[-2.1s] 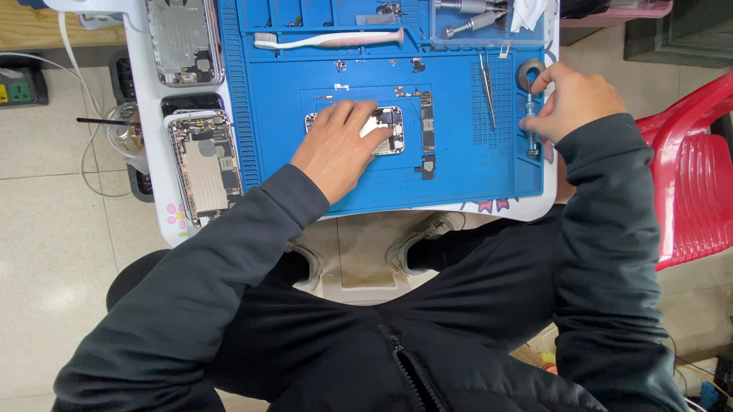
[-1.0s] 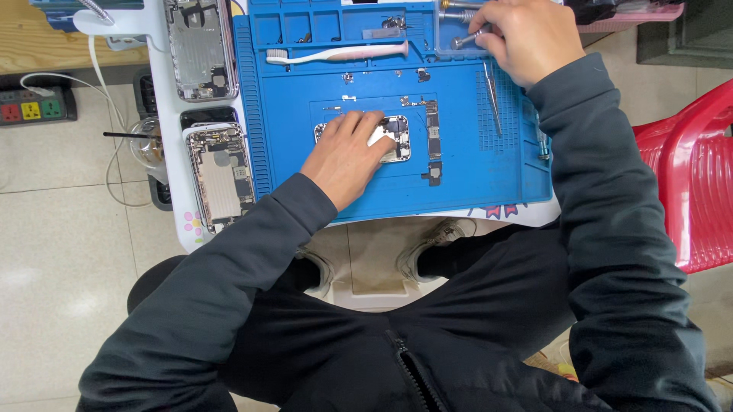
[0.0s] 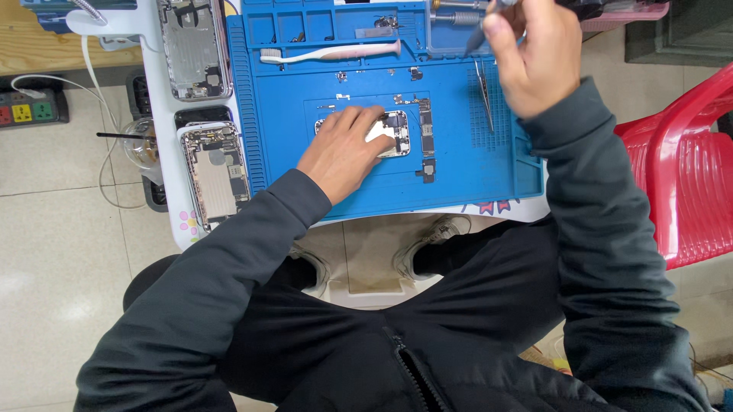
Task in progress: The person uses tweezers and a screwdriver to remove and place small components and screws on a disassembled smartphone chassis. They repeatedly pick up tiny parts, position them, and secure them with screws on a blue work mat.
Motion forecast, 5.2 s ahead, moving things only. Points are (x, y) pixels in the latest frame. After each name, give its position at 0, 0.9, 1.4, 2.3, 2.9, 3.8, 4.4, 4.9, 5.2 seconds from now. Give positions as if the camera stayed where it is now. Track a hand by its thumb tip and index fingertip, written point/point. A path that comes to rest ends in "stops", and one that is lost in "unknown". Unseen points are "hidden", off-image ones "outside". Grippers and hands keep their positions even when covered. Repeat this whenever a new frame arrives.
silver precision screwdriver: (483, 29) (419, 112) (420, 113) (411, 126) (399, 127) (400, 129) (405, 126) stops
right hand: (492, 20)/(494, 10) (411, 119)/(415, 109) (410, 120)/(415, 110) (422, 114)/(411, 113) (403, 128)/(395, 123) (407, 129)/(397, 124) (403, 126)/(398, 125) (402, 118)/(402, 112) (399, 123)/(401, 119)

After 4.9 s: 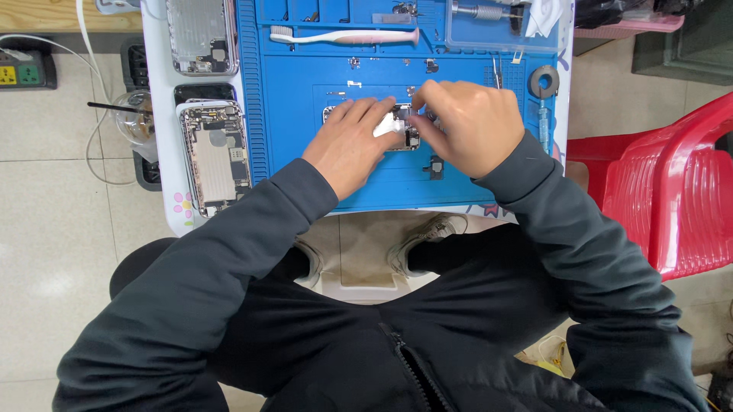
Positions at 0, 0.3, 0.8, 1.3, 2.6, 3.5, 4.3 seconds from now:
right hand: (418, 111)/(420, 105) (415, 116)/(418, 112) (417, 111)/(421, 110) (433, 115)/(423, 100) (421, 104)/(420, 102) (427, 121)/(420, 105) (428, 127)/(419, 111)

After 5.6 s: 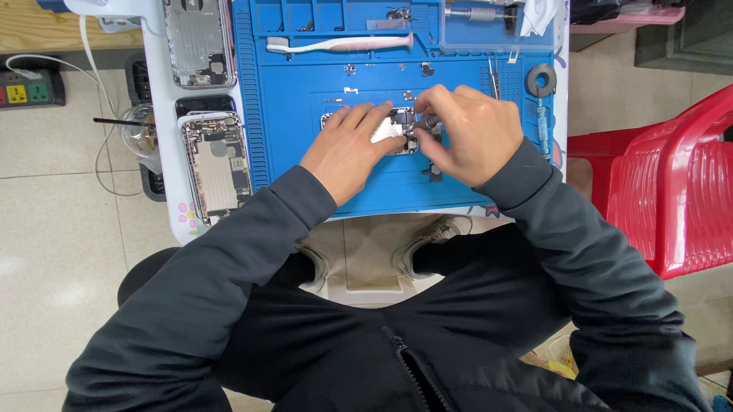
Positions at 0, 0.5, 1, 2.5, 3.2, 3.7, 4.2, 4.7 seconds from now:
silver precision screwdriver: (425, 122) (437, 116) (469, 107) (561, 29) (585, 106) (549, 128) (521, 144) hidden
left hand: (374, 152)/(398, 142) (374, 155)/(398, 143) (402, 135)/(403, 124) (407, 134)/(400, 140) (410, 137)/(404, 143) (400, 138)/(403, 142) (405, 134)/(399, 140) (408, 137)/(401, 141)
right hand: (423, 127)/(421, 110) (429, 119)/(430, 100) (445, 111)/(467, 89) (530, 15)/(533, 21) (554, 85)/(572, 83) (514, 123)/(514, 135) (526, 135)/(517, 138) (481, 92)/(492, 78)

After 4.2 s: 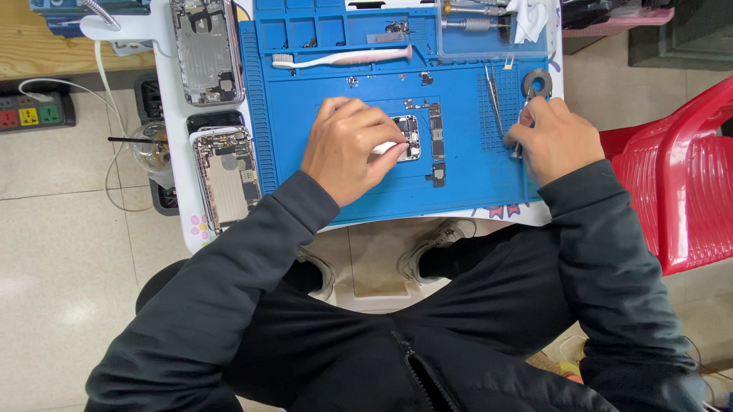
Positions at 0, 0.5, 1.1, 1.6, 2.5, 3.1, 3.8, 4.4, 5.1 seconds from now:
silver precision screwdriver: (518, 147) hidden hidden (516, 120) (496, 135) (534, 126) stops
curved metal tweezers: (494, 101) (494, 101) (491, 116) (501, 99) (519, 100) (552, 105) (529, 147) (489, 181) (483, 183)
left hand: (405, 142)/(399, 148) (408, 144)/(402, 148) (402, 143)/(405, 148) (407, 145)/(409, 152) (413, 148)/(410, 150) (414, 148)/(407, 151) (411, 153)/(414, 157) stops
right hand: (522, 138)/(514, 141) (476, 99)/(487, 85) (487, 122)/(484, 115) (498, 113)/(481, 97) (492, 113)/(508, 128) (536, 109)/(556, 144) (473, 148)/(474, 142) (457, 167)/(447, 174) (457, 169)/(442, 177)

